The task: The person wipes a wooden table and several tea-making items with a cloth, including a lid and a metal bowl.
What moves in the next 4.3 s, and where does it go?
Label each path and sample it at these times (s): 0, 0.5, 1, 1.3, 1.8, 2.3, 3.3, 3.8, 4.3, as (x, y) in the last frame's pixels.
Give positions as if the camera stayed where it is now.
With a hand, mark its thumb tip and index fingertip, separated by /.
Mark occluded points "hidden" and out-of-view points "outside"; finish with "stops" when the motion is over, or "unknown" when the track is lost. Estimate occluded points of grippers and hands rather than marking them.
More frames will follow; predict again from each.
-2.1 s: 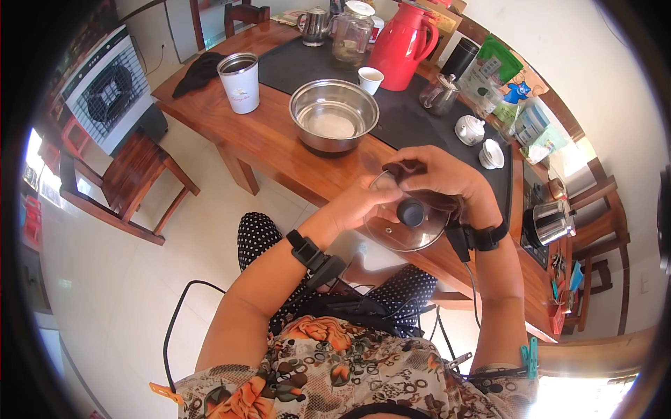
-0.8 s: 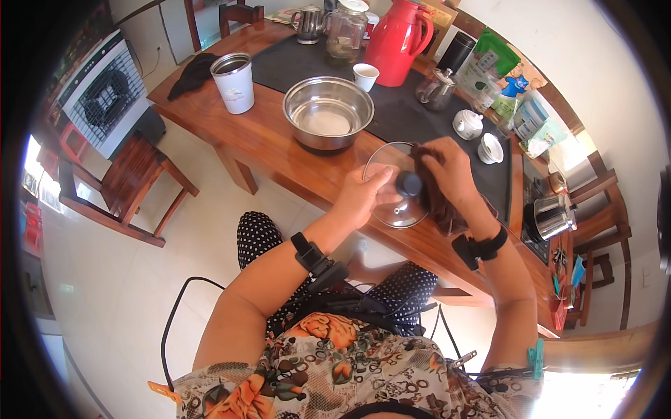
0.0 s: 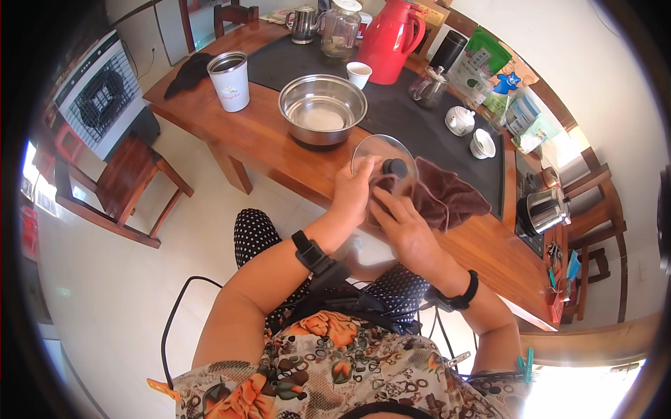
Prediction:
glass lid with black knob: (386, 171) (387, 172) (393, 182) (395, 178) (396, 180) (394, 184) (395, 182) (394, 186) (395, 179)
brown wiping cloth: (437, 197) (446, 192) (434, 193) (437, 205) (448, 193) (481, 190) (447, 199) (455, 201) (442, 201)
left hand: (370, 156)/(380, 159) (368, 159)/(379, 163) (367, 160)/(379, 165) (366, 154)/(379, 158) (357, 146)/(387, 155) (367, 156)/(380, 149) (363, 157)/(378, 148) (360, 156)/(377, 151) (365, 162)/(382, 153)
right hand: (390, 225)/(378, 202) (409, 215)/(399, 197) (426, 170)/(420, 158) (428, 192)/(422, 180) (416, 217)/(410, 206) (517, 168)/(517, 157) (406, 222)/(390, 206) (411, 189)/(405, 164) (388, 207)/(373, 178)

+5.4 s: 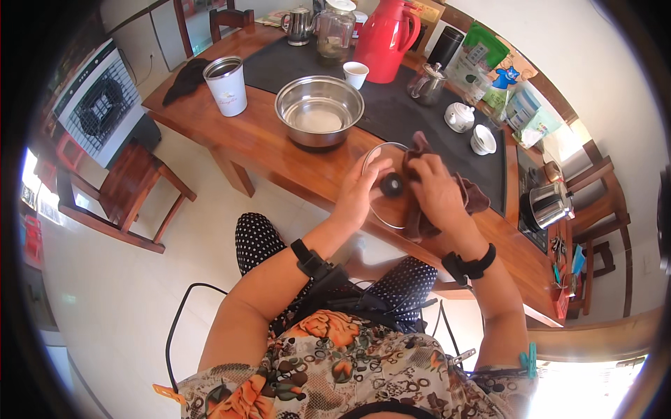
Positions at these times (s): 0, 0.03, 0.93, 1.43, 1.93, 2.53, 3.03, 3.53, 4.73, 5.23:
glass lid with black knob: (394, 185) (396, 185) (450, 152) (438, 159) (455, 165) stops
brown wiping cloth: (446, 192) (447, 192) (489, 224) (488, 223) (487, 223) (486, 232) (425, 215) (423, 220) (395, 211) (382, 227)
stainless steel bowl: (319, 111) (319, 111) (319, 111) (319, 111) (319, 111) (370, 159) (383, 184) (385, 189) (400, 180) (393, 176)
left hand: (374, 165)/(380, 150) (375, 164)/(380, 151) (430, 154)/(456, 145) (436, 187)/(452, 173) (352, 170)/(353, 138) (356, 168)/(346, 173) (373, 233)/(370, 225) (367, 193)/(353, 152) (374, 203)/(391, 164) (363, 197)/(348, 147)
right hand: (409, 195)/(407, 174) (415, 191)/(414, 169) (481, 240)/(486, 224) (482, 240)/(488, 225) (483, 240)/(487, 226) (486, 235)/(489, 223) (432, 221)/(429, 200) (426, 240)/(420, 222) (395, 217)/(385, 197) (386, 224)/(376, 205)

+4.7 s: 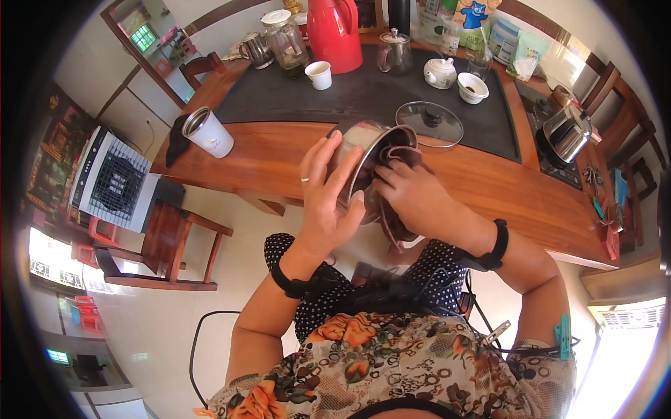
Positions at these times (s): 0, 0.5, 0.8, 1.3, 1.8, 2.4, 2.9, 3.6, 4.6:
brown wiping cloth: (395, 194) (384, 215) (371, 179) (370, 162) (371, 165) (361, 176) (373, 186) (362, 164) (364, 158)
stainless steel bowl: (372, 166) (373, 161) (367, 151) (374, 145) (380, 143) (379, 140) (385, 147) (379, 145) (377, 147)
left hand: (359, 196)/(358, 152) (354, 191)/(319, 150) (343, 168)/(316, 129) (331, 157)/(337, 138) (347, 163)/(337, 132) (354, 167)/(330, 133) (362, 177)/(330, 137) (360, 173)/(324, 138) (359, 179)/(324, 141)
right hand: (397, 200)/(380, 183) (388, 211)/(371, 194) (380, 175)/(368, 159) (375, 172)/(359, 147) (371, 157)/(356, 136) (369, 181)/(351, 163) (387, 181)/(381, 164) (380, 182)/(358, 166) (383, 184)/(364, 155)

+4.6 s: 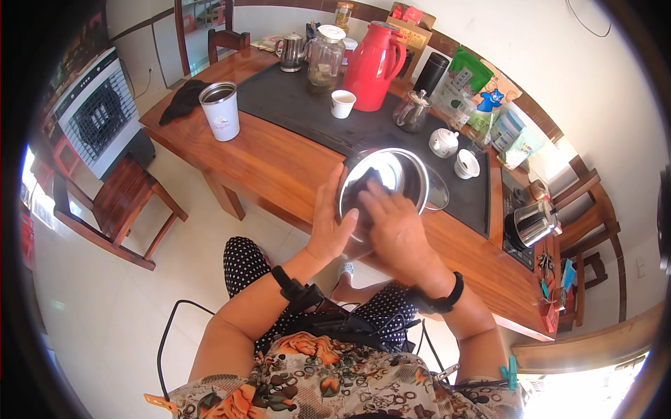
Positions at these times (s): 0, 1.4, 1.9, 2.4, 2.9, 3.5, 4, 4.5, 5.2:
brown wiping cloth: (367, 196) (381, 256) (395, 228) (371, 224) (367, 227) (417, 221) (380, 191) (363, 203) (391, 167)
stainless steel bowl: (384, 191) (402, 201) (395, 196) (391, 191) (382, 183) (366, 226) (368, 223) (363, 226) (374, 217)
left hand: (359, 213)/(338, 168) (384, 230)/(366, 169) (388, 201)/(379, 157) (373, 194)/(366, 155) (359, 191)/(340, 153) (358, 238)/(350, 231) (348, 207)/(353, 218) (353, 214)/(362, 209) (349, 238)/(356, 233)
right hand: (375, 224)/(369, 194) (390, 240)/(380, 220) (399, 216)/(395, 200) (382, 232)/(385, 203) (370, 239)/(371, 216) (420, 232)/(417, 200) (387, 208)/(397, 168) (364, 233)/(367, 189) (387, 170)/(381, 164)

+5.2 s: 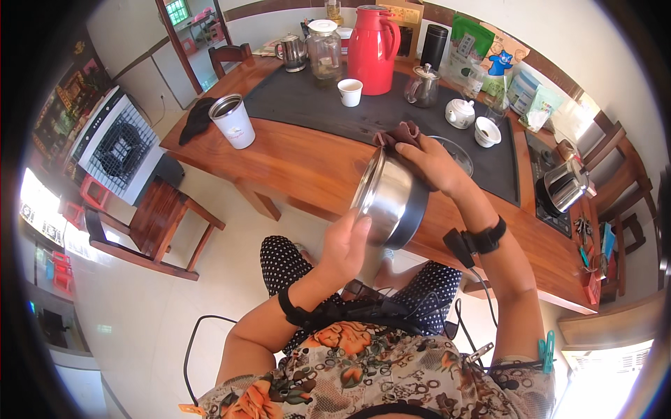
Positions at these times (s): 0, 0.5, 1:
brown wiping cloth: (404, 145) (396, 143) (374, 171)
left hand: (366, 221)/(375, 216) (359, 204)/(376, 194) (360, 190)/(371, 190)
right hand: (399, 148)/(394, 143) (400, 165)/(404, 127) (386, 201)/(380, 153)

